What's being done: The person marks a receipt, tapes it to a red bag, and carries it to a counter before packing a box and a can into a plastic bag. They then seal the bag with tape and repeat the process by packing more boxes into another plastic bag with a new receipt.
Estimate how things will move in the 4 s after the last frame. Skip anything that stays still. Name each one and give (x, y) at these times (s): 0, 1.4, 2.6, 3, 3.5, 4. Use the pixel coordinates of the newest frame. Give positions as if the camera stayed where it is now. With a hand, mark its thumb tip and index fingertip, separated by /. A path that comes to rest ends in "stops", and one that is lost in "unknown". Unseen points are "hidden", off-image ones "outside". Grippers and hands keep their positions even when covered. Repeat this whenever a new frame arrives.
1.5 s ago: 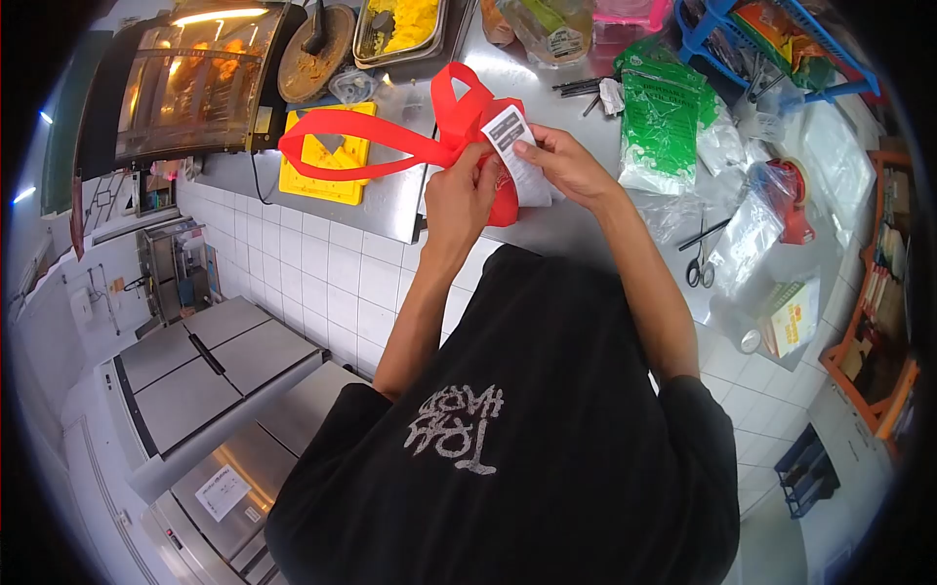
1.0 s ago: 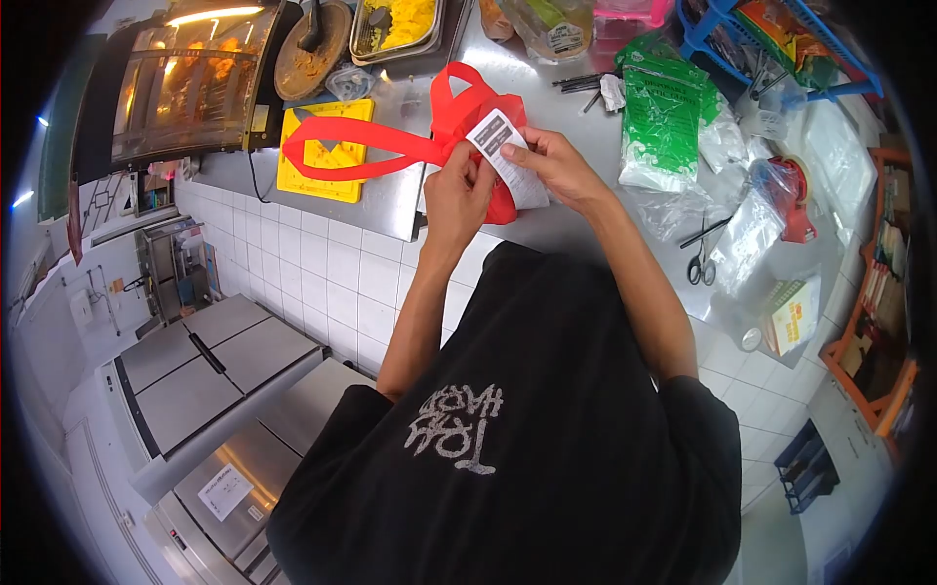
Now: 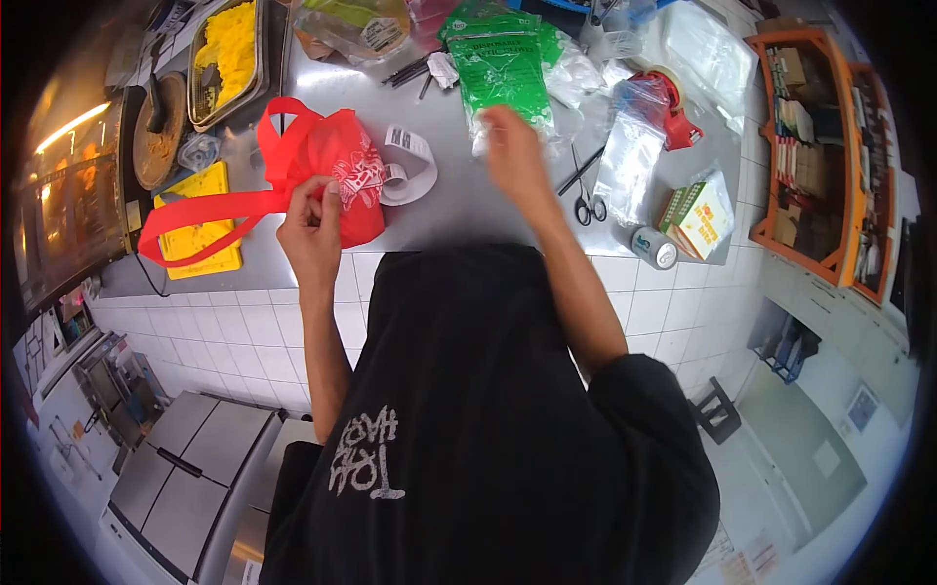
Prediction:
white paper receipt: (410, 164) (440, 129) (422, 119) (424, 116) (416, 122) (433, 133)
black pen: (581, 170) (528, 183) (512, 192) (506, 187) (502, 188) (550, 199)
left hand: (335, 183)/(331, 176) (446, 159)/(449, 134) (427, 147)/(430, 126) stops
right hand: (488, 123)/(484, 110) (461, 161)/(467, 143) (441, 157)/(453, 136) (436, 156)/(447, 134) (438, 152)/(447, 131) (479, 158)/(495, 141)

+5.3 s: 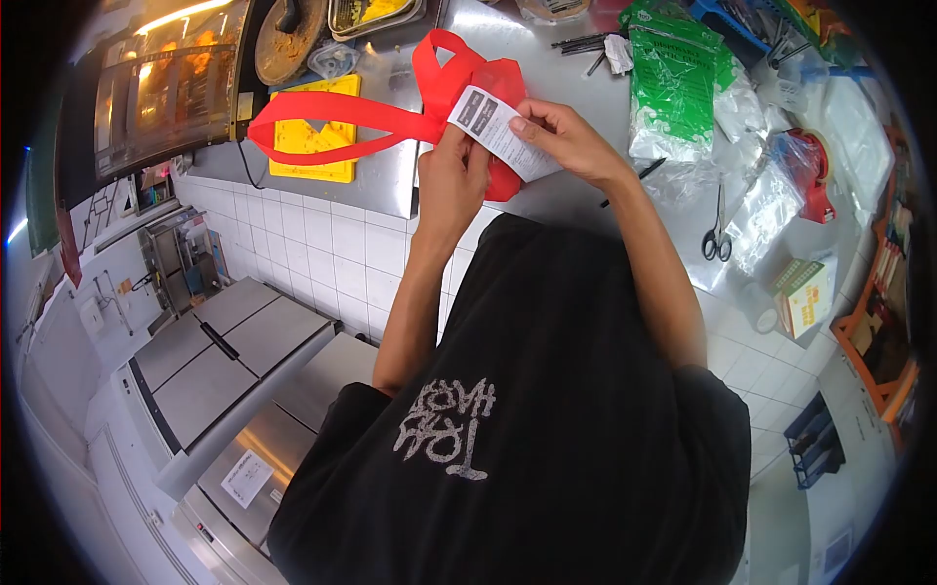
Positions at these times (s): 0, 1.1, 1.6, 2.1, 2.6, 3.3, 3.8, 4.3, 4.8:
left hand: (484, 134)/(483, 129) (487, 133)/(485, 131) (483, 135)/(483, 128) (486, 135)/(482, 126) (483, 135)/(483, 126) (487, 134)/(484, 131) (482, 137)/(481, 131) (485, 136)/(472, 148) (481, 144)/(462, 156)
right hand: (511, 119)/(510, 135) (511, 120)/(506, 115) (507, 125)/(503, 117) (505, 130)/(502, 119) (506, 129)/(501, 116) (502, 131)/(496, 118) (499, 133)/(495, 120) (502, 132)/(506, 121) (503, 120)/(509, 115)

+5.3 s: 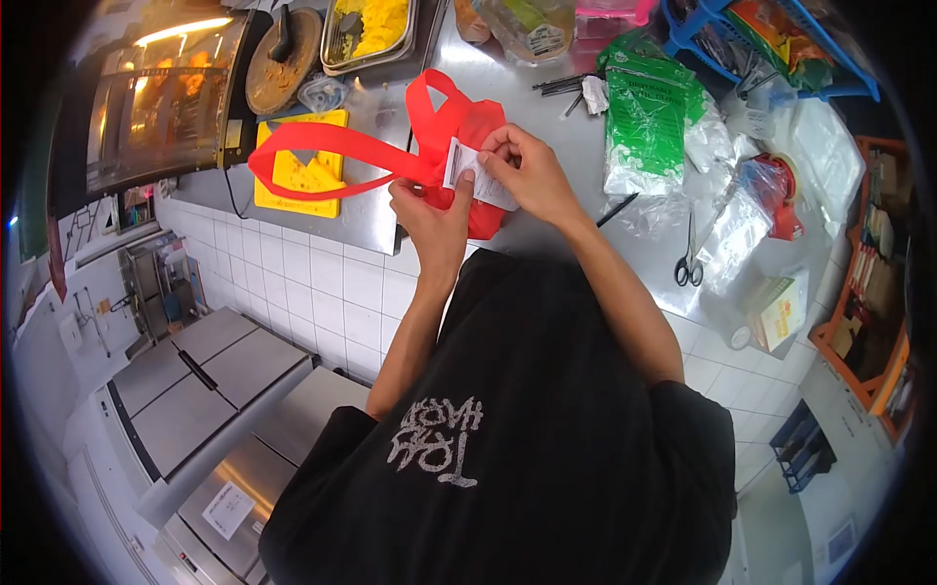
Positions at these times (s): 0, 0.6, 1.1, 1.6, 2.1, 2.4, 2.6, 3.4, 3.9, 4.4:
strip of clear tape: hidden hidden hidden (815, 284) (809, 300) (820, 311) (809, 290) (458, 165) (457, 140) (455, 138)
left hand: (472, 170)/(417, 170) (464, 203)/(409, 193) (772, 293)/(770, 285) (809, 252)/(798, 246) (800, 241)/(789, 237) (805, 255)/(801, 253) (773, 247)/(768, 233) (391, 206)/(393, 200) (418, 171)/(422, 164) (430, 164)/(421, 148)
right hand: (483, 151)/(486, 147) (783, 245)/(778, 234) (798, 216)/(794, 220) (828, 322)/(824, 326) (826, 349)/(822, 353) (838, 366)/(840, 368) (840, 335)/(843, 336) (525, 124)/(537, 116) (496, 106)/(495, 98) (490, 106)/(505, 99)

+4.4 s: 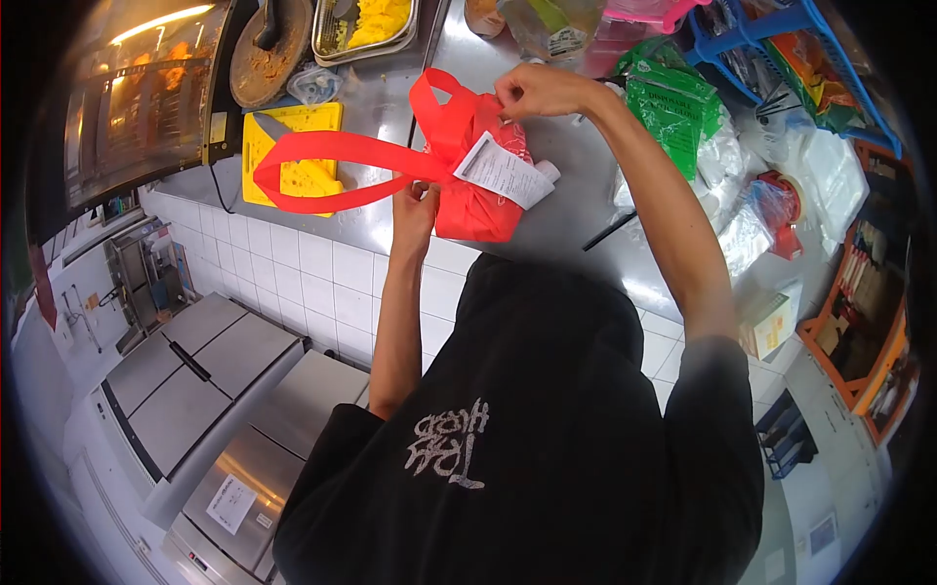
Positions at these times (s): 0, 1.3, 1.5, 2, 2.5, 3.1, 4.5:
red fabric bag: (473, 164) (480, 165) (476, 165) (479, 186) (510, 248) (760, 534) (894, 397)
white paper receipt: (504, 173) (498, 173) (498, 171) (511, 178) (546, 290) (747, 547) (891, 409)
left hand: (438, 173)/(428, 154) (484, 172)/(449, 162) (479, 187)/(441, 171) (447, 149)/(456, 147) (511, 220)/(532, 218) (803, 554)/(805, 546) unknown
right hand: (505, 113)/(522, 107) (490, 146)/(495, 105) (495, 121)/(489, 106) (592, 121)/(566, 113) (647, 247)/(622, 219) (746, 498)/(760, 473) (784, 434)/(781, 427)

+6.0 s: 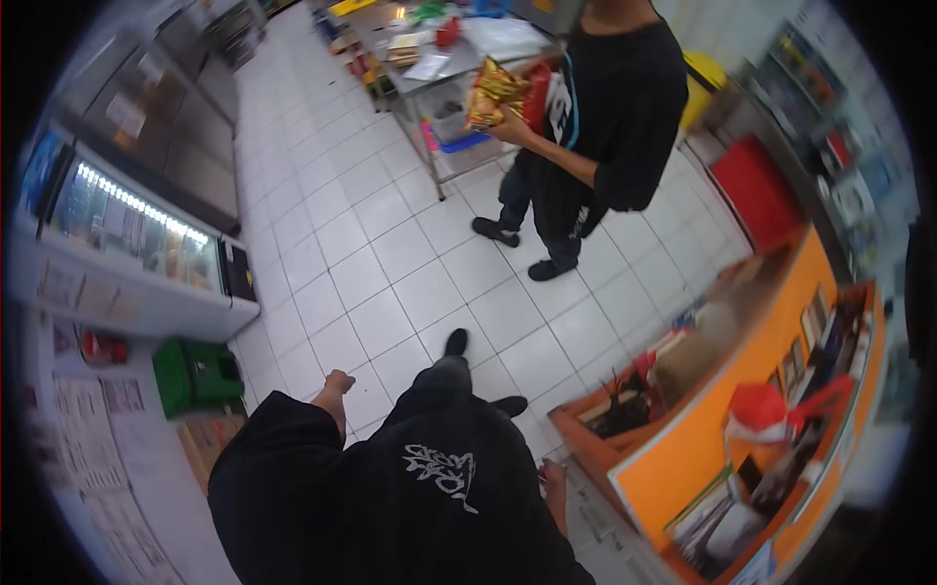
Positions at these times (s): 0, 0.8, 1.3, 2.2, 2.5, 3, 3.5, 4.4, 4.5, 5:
clear plastic bag: hidden hidden (480, 21) (481, 9) (488, 15) (475, 2) outside outside outside outside
left hand: (354, 376)/(344, 377) (292, 296)/(294, 297) (323, 252)/(325, 254) (320, 121)/(322, 126) (325, 104)/(325, 110) (348, 56)/(348, 61) outside outside outside outside
right hand: (543, 454)/(541, 460) (497, 253)/(495, 260) (491, 34)/(489, 35) (475, 28)/(475, 31) (492, 30)/(498, 29) (493, 9)/(496, 13) outside outside outside outside/(344, 0)

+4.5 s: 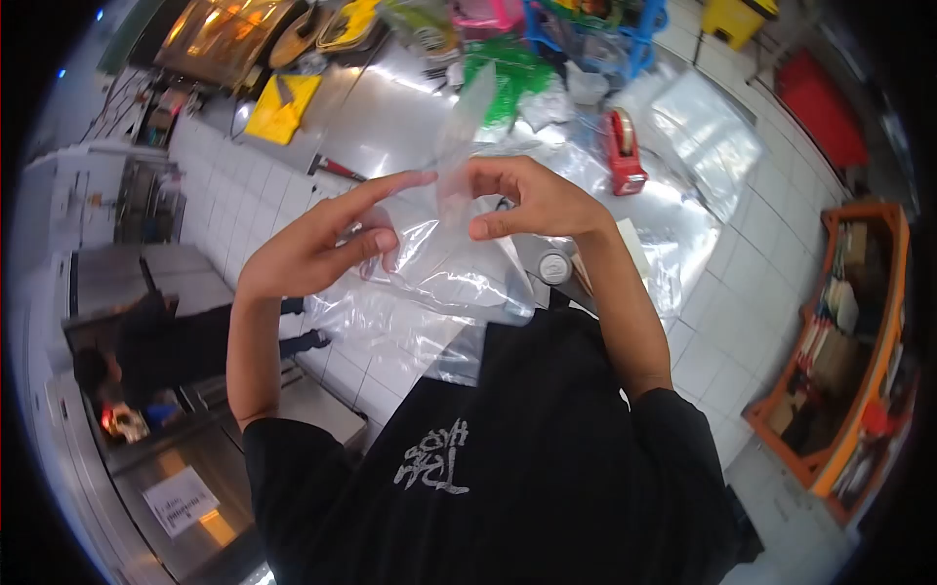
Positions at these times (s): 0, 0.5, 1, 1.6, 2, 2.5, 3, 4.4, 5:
clear plastic bag: (432, 271) (352, 261) (419, 282) (409, 216) (431, 236) (441, 261) (417, 230) (207, 221) (175, 214)
left hand: (393, 242)/(412, 173) (298, 220)/(303, 181) (402, 271)/(406, 273) (391, 279)/(374, 272) (388, 257)/(383, 255) (356, 223)/(360, 211) (388, 223)/(404, 249) (217, 246)/(218, 230) (179, 232)/(175, 231)
right hand: (470, 249)/(441, 190) (392, 248)/(398, 251) (391, 289)/(418, 279) (457, 193)/(487, 209) (456, 231)/(467, 220) (513, 248)/(511, 228) (446, 237)/(440, 212) (222, 224)/(224, 223) (130, 78)/(129, 73)

